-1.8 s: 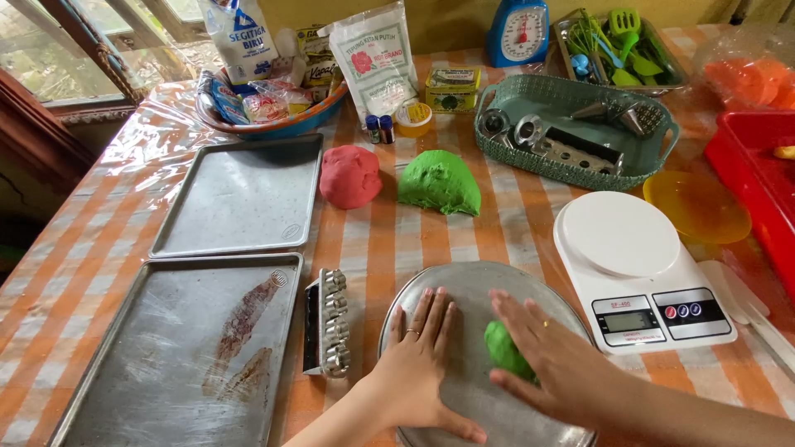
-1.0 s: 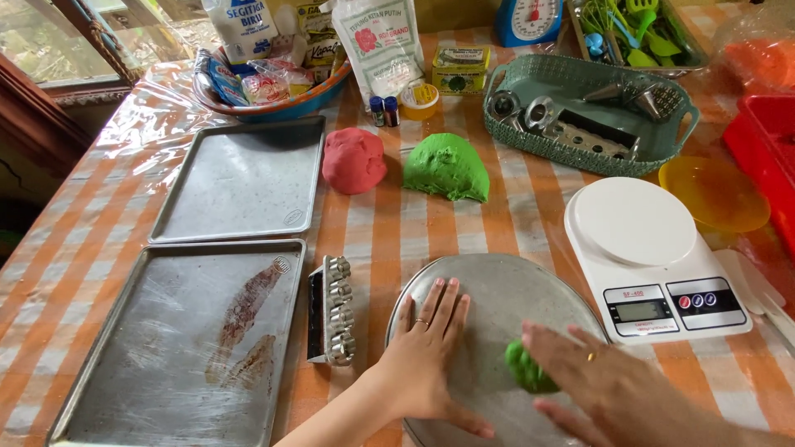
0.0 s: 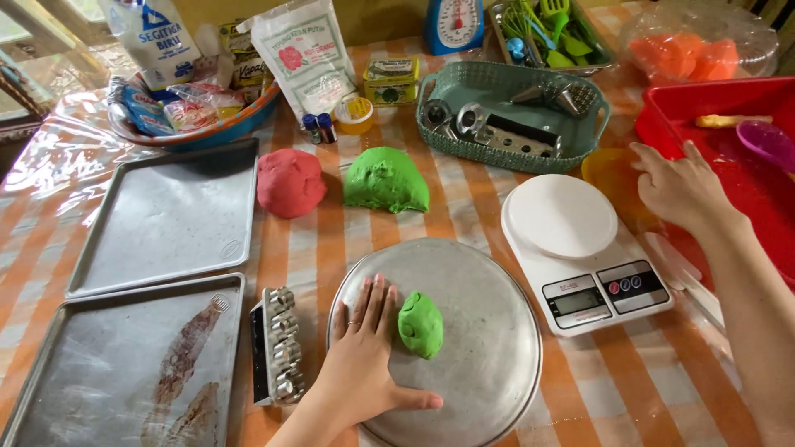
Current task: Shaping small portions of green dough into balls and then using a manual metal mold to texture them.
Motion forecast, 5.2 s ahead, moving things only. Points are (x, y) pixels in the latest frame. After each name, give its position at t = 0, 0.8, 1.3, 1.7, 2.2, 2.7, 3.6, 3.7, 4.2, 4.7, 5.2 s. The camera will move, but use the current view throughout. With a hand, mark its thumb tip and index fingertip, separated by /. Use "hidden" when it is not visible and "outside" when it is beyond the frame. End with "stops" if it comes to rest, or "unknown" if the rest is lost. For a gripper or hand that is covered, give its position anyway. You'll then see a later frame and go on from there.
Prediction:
small green dough ball: (420, 325) (418, 326) (417, 324) (417, 322) (420, 342) (427, 332) (426, 330) (422, 327) (429, 358) (434, 358) (420, 347)
left hand: (442, 404)/(391, 286) (439, 374)/(411, 289) (430, 359)/(408, 294) (425, 361)/(409, 297) (440, 367)/(418, 301) (439, 363)/(419, 300) (432, 356)/(417, 296) (441, 364)/(416, 320) (368, 314)/(379, 275) (379, 311)/(388, 287) (382, 311)/(392, 315)
right hand: (645, 168)/(633, 142) (496, 317)/(447, 312) (464, 369)/(428, 351) (462, 390)/(422, 358) (435, 358)/(407, 327) (432, 364)/(422, 297) (432, 368)/(421, 293) (406, 345)/(402, 283) (412, 385)/(409, 352) (442, 353)/(428, 360) (398, 371)/(399, 340)

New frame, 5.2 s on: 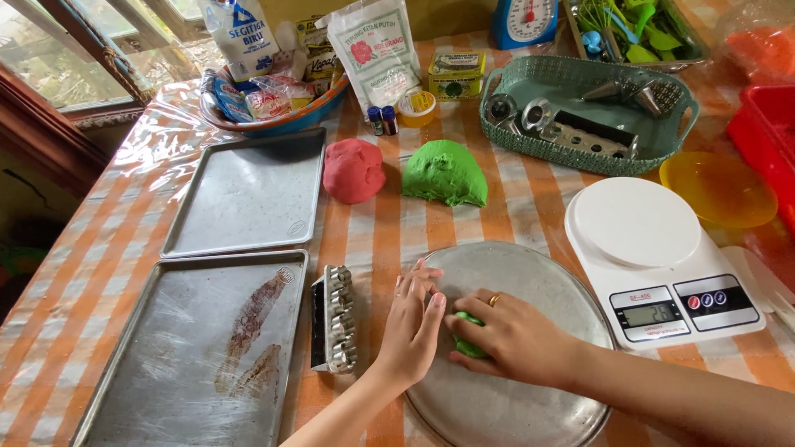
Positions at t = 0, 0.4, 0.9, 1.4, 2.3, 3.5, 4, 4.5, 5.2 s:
small green dough ball: (471, 335) (493, 352) (492, 345) (491, 339) hidden (496, 326) (522, 383) (516, 374) (509, 363)
left hand: (436, 296)/(444, 301) (441, 297)/(447, 300) (434, 296)/(443, 279) (435, 295)/(447, 280) (432, 310)/(430, 265) (429, 320)/(421, 263) (425, 316)/(424, 263) (443, 313)/(423, 262) (437, 316)/(420, 260)
right hand: (448, 355)/(451, 326) (461, 368)/(462, 361) (459, 382)/(463, 367) (471, 369)/(433, 319) (497, 419)/(479, 405) (458, 299)/(447, 264) outside/(508, 438) (438, 352)/(441, 329) (432, 333)/(441, 323)

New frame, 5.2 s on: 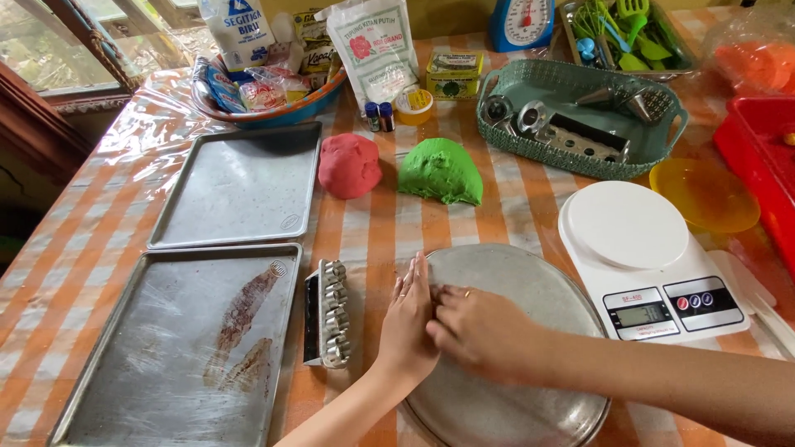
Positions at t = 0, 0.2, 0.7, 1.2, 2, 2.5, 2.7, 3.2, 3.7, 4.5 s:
small green dough ball: (504, 360) (502, 357) hidden hidden (520, 345) (482, 372) (524, 371) (471, 349) (524, 331) (512, 334)
right hand: (429, 329)/(437, 321) (467, 399)/(459, 376) (463, 311)/(453, 310) (519, 391)/(489, 363) (517, 378)/(486, 338) (470, 426)/(442, 375) (546, 401)/(511, 361) (452, 361)/(436, 315) (550, 328)/(521, 295) (522, 381)/(500, 310)

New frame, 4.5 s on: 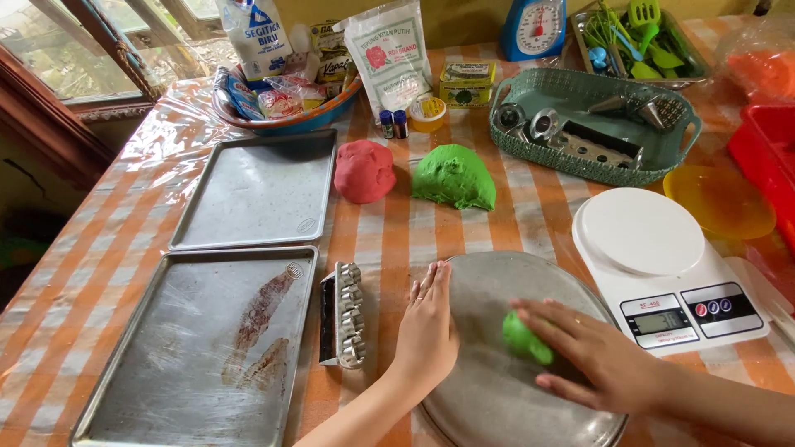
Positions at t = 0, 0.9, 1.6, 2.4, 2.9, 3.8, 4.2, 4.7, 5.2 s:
small green dough ball: (527, 335) (540, 321) (517, 356) (499, 340) (511, 298) (496, 331) (541, 345) (532, 335) (523, 325)
right hand: (537, 383)/(514, 311) (566, 324)/(538, 291) (528, 442)/(501, 409) (482, 423)/(474, 395) (498, 297)/(483, 278) (470, 343)/(469, 329) (528, 398)/(517, 383) (448, 352)/(472, 351) (549, 321)/(514, 293)

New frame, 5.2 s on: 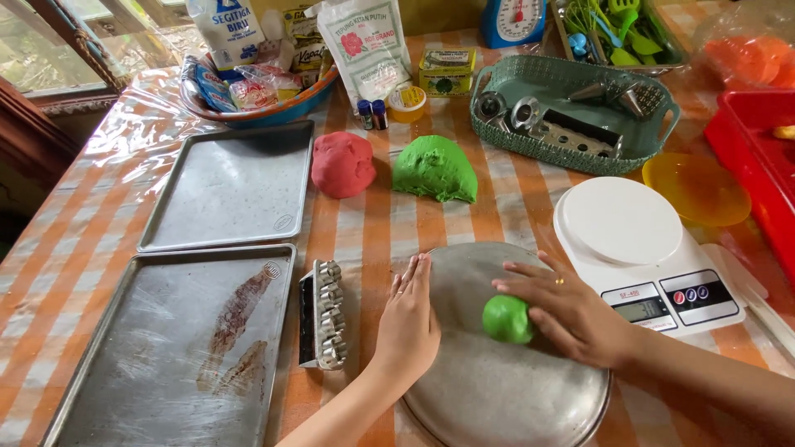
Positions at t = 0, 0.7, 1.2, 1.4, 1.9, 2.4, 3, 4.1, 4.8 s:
small green dough ball: (508, 319) (502, 344) (464, 336) (472, 330) (493, 313) (513, 348) hidden (508, 357) (486, 339)
left hand: (422, 306)/(426, 259) (421, 321)/(429, 259) (430, 324)/(427, 259) (417, 311)/(428, 259) (423, 318)/(429, 259) (423, 308)/(428, 260) stops
right hand: (534, 314)/(499, 286) (493, 386)/(487, 353) (439, 341)/(448, 328) (486, 388)/(459, 376) (480, 298)/(466, 310) (542, 402)/(507, 386) (448, 401)/(454, 386) (528, 427)/(485, 406) (467, 414)/(457, 395)

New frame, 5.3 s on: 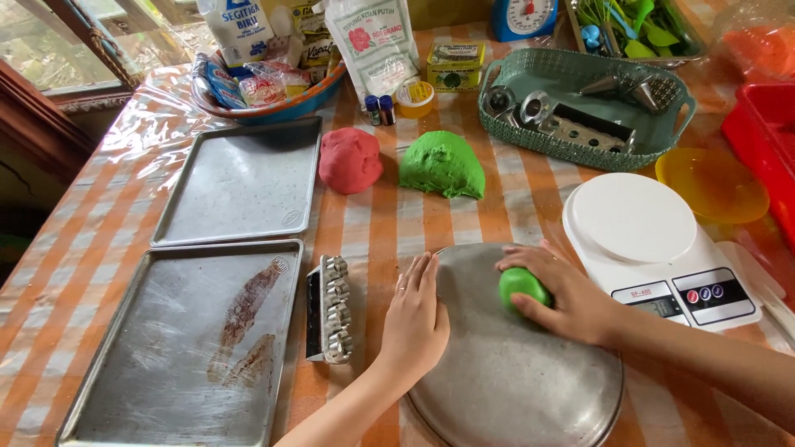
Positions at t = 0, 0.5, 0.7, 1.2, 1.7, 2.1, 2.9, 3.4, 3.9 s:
small green dough ball: (524, 291) (503, 344) (525, 339) (487, 321) (538, 343) (524, 339) (495, 332) (480, 320) (483, 322)
left hand: (435, 301)/(435, 258) (435, 298)/(435, 259) (436, 300)/(436, 259) (453, 302)/(435, 257) (438, 302)/(438, 259) (437, 308)/(437, 260) (434, 291)/(451, 267) (477, 354)/(472, 283) (488, 354)/(476, 297)
right hand: (513, 300)/(498, 271) (504, 404)/(479, 388) (549, 387)/(532, 340) (468, 339)/(436, 313) (568, 381)/(538, 336) (453, 362)/(456, 354) (505, 367)/(470, 305) (488, 352)/(482, 299) (487, 330)/(483, 324)

